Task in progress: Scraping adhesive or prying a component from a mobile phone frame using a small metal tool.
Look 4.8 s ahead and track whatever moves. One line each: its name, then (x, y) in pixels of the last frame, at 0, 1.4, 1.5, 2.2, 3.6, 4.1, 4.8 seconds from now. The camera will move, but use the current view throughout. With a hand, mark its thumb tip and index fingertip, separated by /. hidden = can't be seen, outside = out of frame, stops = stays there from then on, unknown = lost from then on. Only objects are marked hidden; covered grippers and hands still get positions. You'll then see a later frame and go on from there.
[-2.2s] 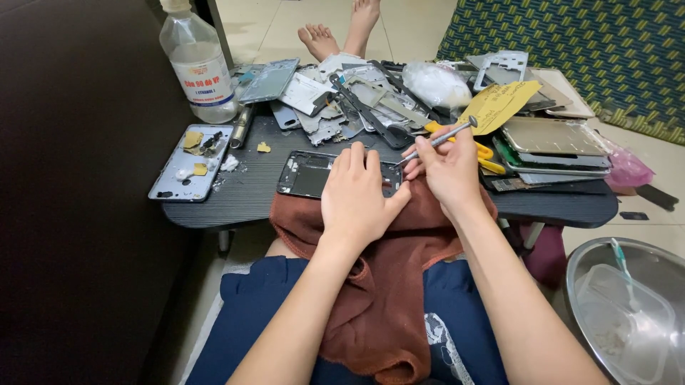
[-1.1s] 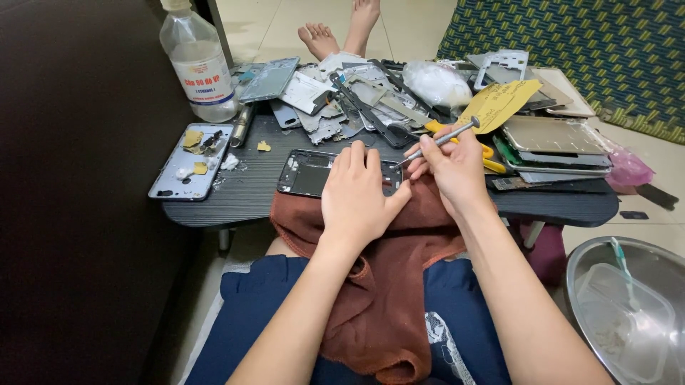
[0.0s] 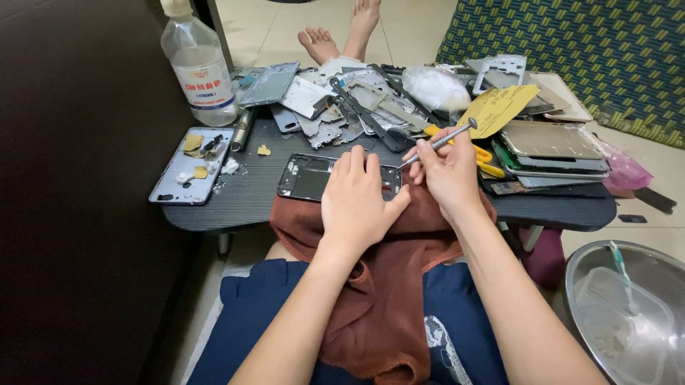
right hand: (424, 140)/(436, 136) (424, 137)/(434, 135) (423, 136)/(433, 134) (415, 129)/(422, 126) (422, 138)/(460, 112) (427, 138)/(465, 114) (423, 136)/(460, 110)

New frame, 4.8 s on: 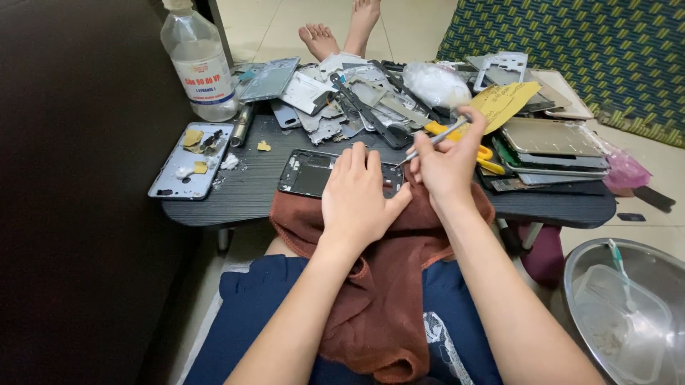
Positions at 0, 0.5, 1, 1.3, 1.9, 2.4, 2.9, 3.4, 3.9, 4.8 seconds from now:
right hand: (423, 134)/(461, 109) (421, 136)/(459, 108) (420, 137)/(458, 108) (415, 135)/(449, 107) (420, 133)/(457, 104) (420, 132)/(455, 106) (413, 130)/(441, 102) (430, 136)/(463, 110) (421, 130)/(458, 94) (423, 128)/(457, 97)

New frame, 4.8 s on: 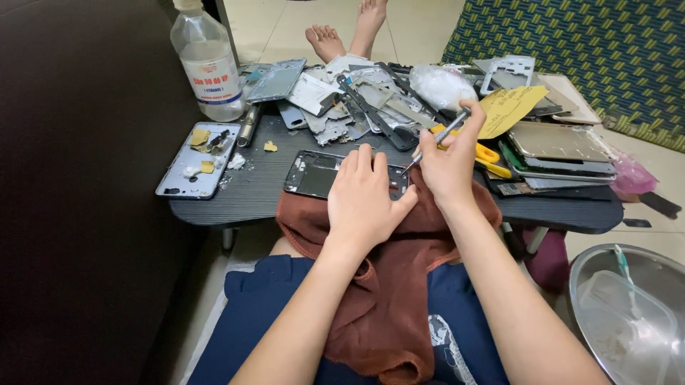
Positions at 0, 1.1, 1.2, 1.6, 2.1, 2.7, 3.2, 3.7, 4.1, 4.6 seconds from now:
silver precision screwdriver: (437, 141) (414, 125) (435, 137) (430, 145) (427, 146) (437, 144) (440, 143) (436, 145) (427, 147) (434, 143)
right hand: (429, 130)/(463, 100) (400, 132)/(418, 80) (422, 134)/(456, 93) (424, 133)/(450, 103) (417, 134)/(448, 99) (429, 132)/(465, 101) (436, 128)/(463, 103) (428, 132)/(461, 102) (419, 131)/(439, 102) (430, 130)/(458, 101)

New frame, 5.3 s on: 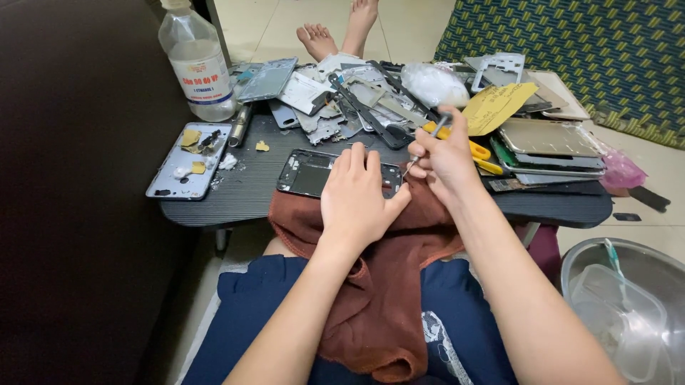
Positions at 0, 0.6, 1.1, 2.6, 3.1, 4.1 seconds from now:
right hand: (419, 128)/(441, 104) (429, 127)/(456, 104) (430, 129)/(458, 106) (422, 131)/(450, 104) (420, 128)/(445, 97) (420, 131)/(445, 103)

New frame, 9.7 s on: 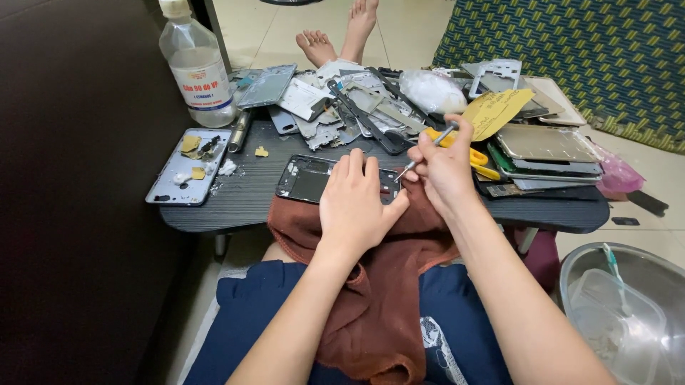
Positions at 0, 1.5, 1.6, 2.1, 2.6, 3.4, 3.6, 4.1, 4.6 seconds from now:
silver precision screwdriver: (426, 152) (415, 158) (414, 157) (414, 160) (414, 151) (408, 152) (405, 153) (414, 151) (413, 154)
black phone frame: (338, 182) (343, 195) (343, 193) (342, 198) stops
left hand: (405, 194)/(372, 178) (401, 218)/(365, 167) (405, 211)/(366, 165) (397, 214)/(366, 170) stops
right hand: (424, 133)/(446, 115) (405, 146)/(439, 137) (406, 145)/(438, 138) (404, 144)/(445, 140) (401, 144)/(435, 127) (401, 149)/(414, 132) (395, 151)/(407, 133) (387, 157)/(399, 153) (385, 158)/(398, 156)

